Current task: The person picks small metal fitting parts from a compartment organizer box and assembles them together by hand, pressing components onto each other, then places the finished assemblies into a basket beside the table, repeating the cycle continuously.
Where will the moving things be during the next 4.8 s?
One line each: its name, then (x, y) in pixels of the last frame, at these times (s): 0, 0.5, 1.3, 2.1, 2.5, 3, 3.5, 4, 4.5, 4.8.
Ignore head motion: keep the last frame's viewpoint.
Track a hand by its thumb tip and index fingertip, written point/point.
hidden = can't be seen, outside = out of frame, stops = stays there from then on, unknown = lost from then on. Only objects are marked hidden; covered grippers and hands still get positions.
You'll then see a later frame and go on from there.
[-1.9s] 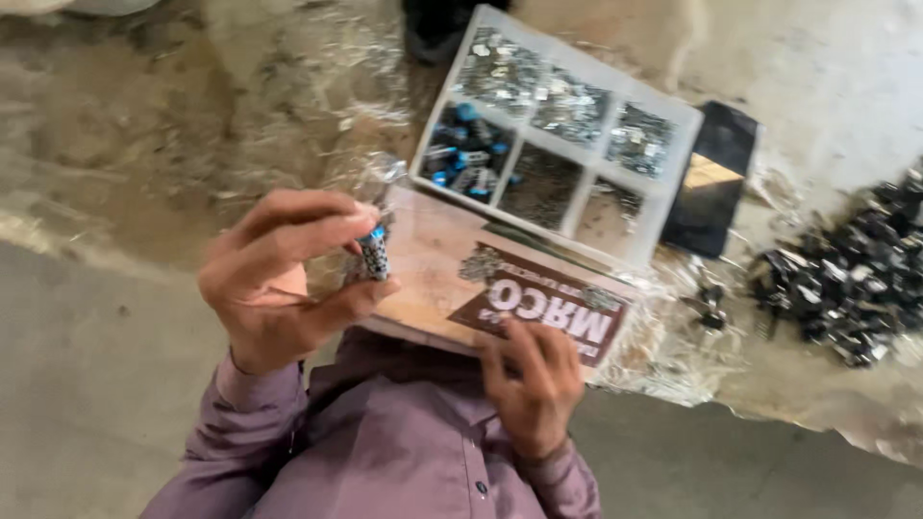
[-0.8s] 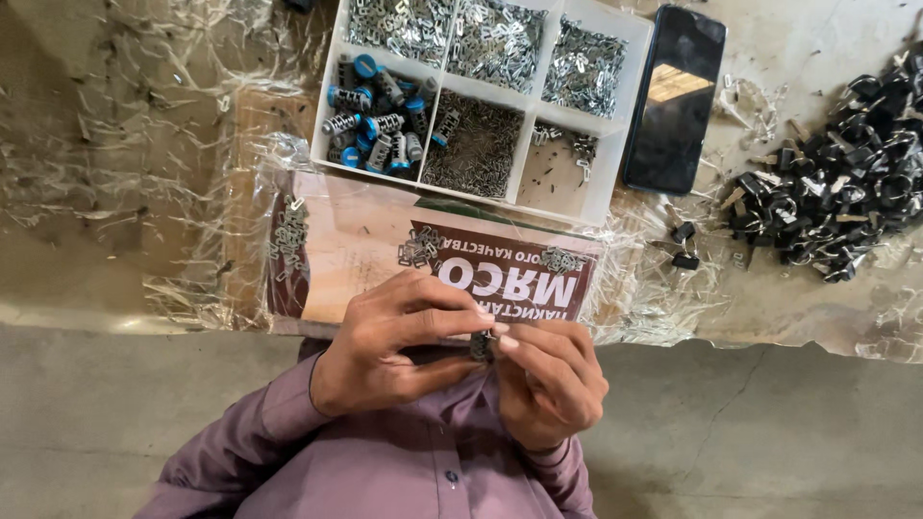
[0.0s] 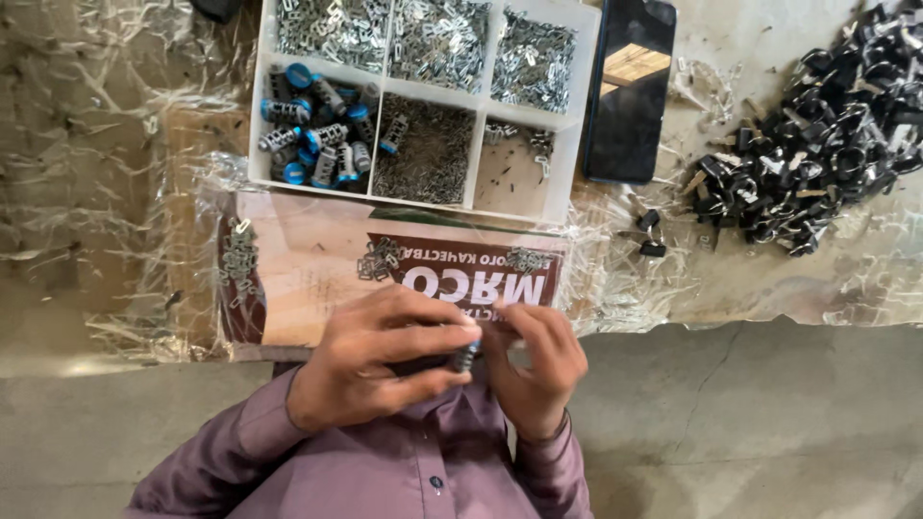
lock cylinder with blue cap: (466, 355) (454, 339) (470, 348) (463, 346) (340, 291) (411, 316) (426, 326) (429, 323) (342, 301) (415, 329)
left hand: (452, 379)/(468, 331) (447, 364)/(458, 317) (455, 370)/(470, 326) (452, 369)/(467, 320) (355, 317)/(329, 263) (405, 341)/(404, 293) (421, 355)/(427, 301) (422, 348)/(430, 301) (352, 324)/(329, 278) (409, 353)/(408, 304)
right hand: (486, 328)/(502, 307) (457, 343)/(508, 285) (495, 350)/(509, 345) (483, 342)/(488, 314) (400, 347)/(420, 294) (476, 357)/(479, 356) (451, 321)/(463, 313) (455, 328)/(459, 294) (403, 351)/(416, 296) (463, 358)/(472, 357)

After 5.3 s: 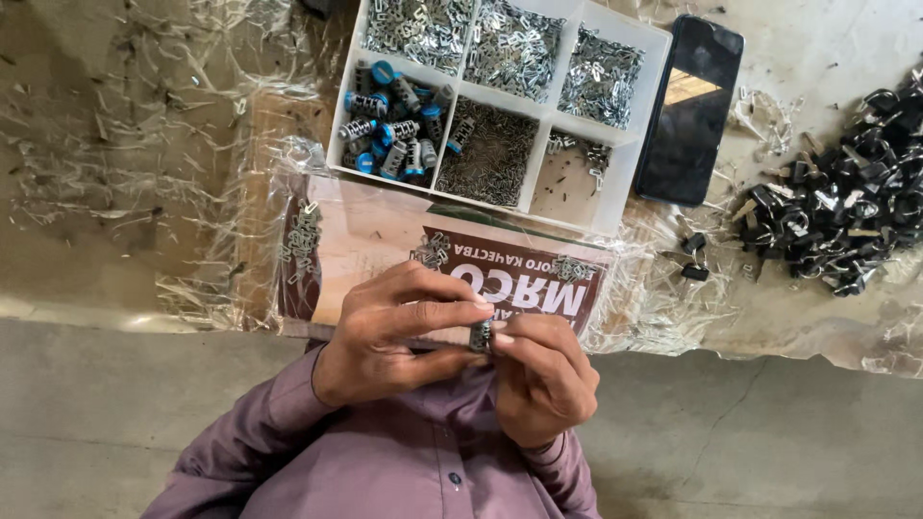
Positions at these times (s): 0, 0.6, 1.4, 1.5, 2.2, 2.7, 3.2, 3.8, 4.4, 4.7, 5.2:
lock cylinder with blue cap: (480, 333) (483, 346) (463, 328) (463, 326) (492, 331) (496, 335) (500, 333) (299, 266) (460, 307) (475, 321) (490, 333)
left hand: (468, 359)/(483, 309) (478, 363)/(500, 322) (472, 349)/(482, 296) (474, 350)/(484, 297) (485, 358)/(504, 311) (480, 362)/(501, 309) (483, 361)/(499, 312) (266, 305)/(212, 259) (429, 344)/(415, 294) (442, 349)/(437, 303) (462, 360)/(465, 309)
right hand: (499, 332)/(509, 333) (505, 342)/(530, 307) (472, 364)/(509, 312) (477, 361)/(498, 317) (515, 348)/(522, 334) (507, 338)/(527, 340) (510, 336)/(516, 316) (337, 327)/(328, 270) (480, 311)/(477, 291) (507, 338)/(514, 335) (498, 339)/(507, 304)

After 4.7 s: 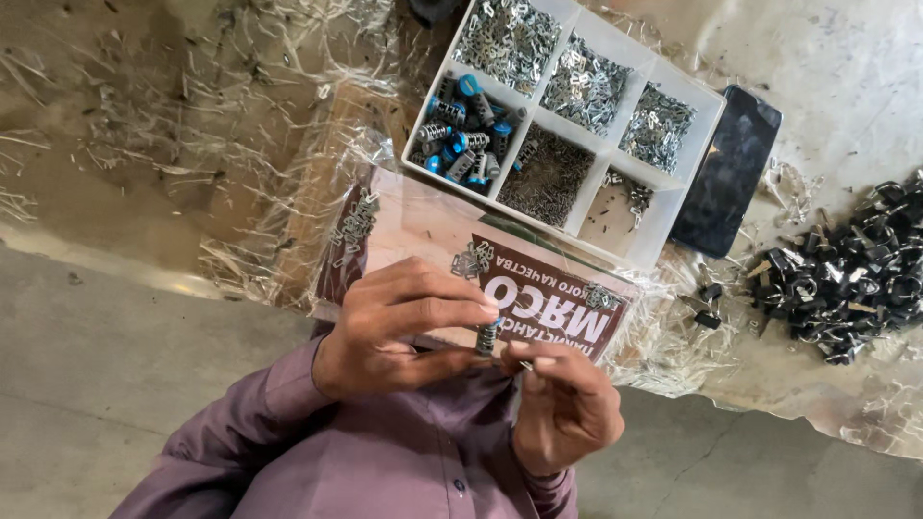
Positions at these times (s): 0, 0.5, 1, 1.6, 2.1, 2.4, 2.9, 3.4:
lock cylinder with blue cap: (487, 336) (501, 350) (476, 351) (507, 344) (502, 346) (486, 330) outside outside
pair of black-headed keys: (708, 306) (708, 306) (708, 306) (597, 363) (545, 350) (522, 334) outside outside
left hand: (475, 356)/(484, 311) (492, 369)/(509, 321) (491, 353)/(518, 339) (523, 345)/(545, 329) (505, 352)/(531, 330) (487, 338)/(501, 313) (411, 269)/(401, 237) (411, 246)/(403, 219)
right hand: (533, 356)/(543, 354) (522, 356)/(536, 323) (690, 324)/(718, 321) (593, 369)/(606, 352) (544, 348)/(560, 332) (526, 335)/(529, 316) (678, 279)/(703, 235) (845, 265)/(910, 262)

